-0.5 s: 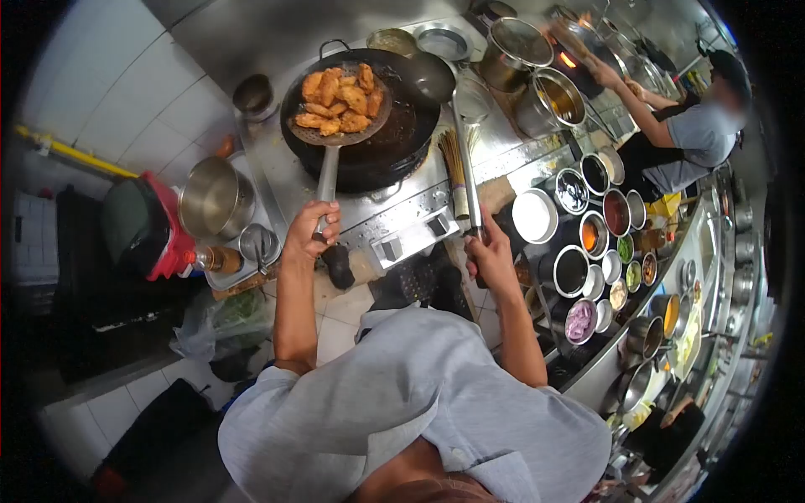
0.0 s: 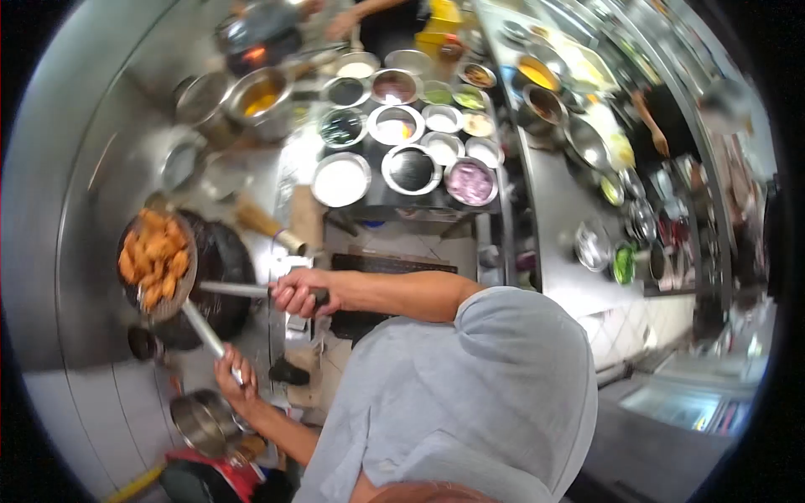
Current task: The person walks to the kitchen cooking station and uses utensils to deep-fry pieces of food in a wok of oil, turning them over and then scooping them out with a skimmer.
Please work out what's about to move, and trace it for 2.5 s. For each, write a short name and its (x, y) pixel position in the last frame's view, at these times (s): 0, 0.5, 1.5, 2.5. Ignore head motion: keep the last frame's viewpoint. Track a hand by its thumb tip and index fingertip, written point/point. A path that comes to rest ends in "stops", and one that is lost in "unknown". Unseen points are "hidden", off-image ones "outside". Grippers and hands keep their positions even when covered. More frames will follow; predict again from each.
perforated metal skimmer: (174, 289) (413, 167) (600, 139) (578, 133)
long-handled metal ladle: (226, 289) (497, 208) (644, 217) (643, 201)
batch of golden fried food pieces: (153, 258) (467, 119) (628, 132) (614, 153)
left hand: (228, 349)/(230, 344) (423, 270)/(417, 262) (585, 170)/(580, 167) (561, 188)/(556, 184)
right hand: (274, 285)/(283, 284) (533, 259)/(518, 244) (642, 265)/(643, 258) (647, 274)/(638, 251)

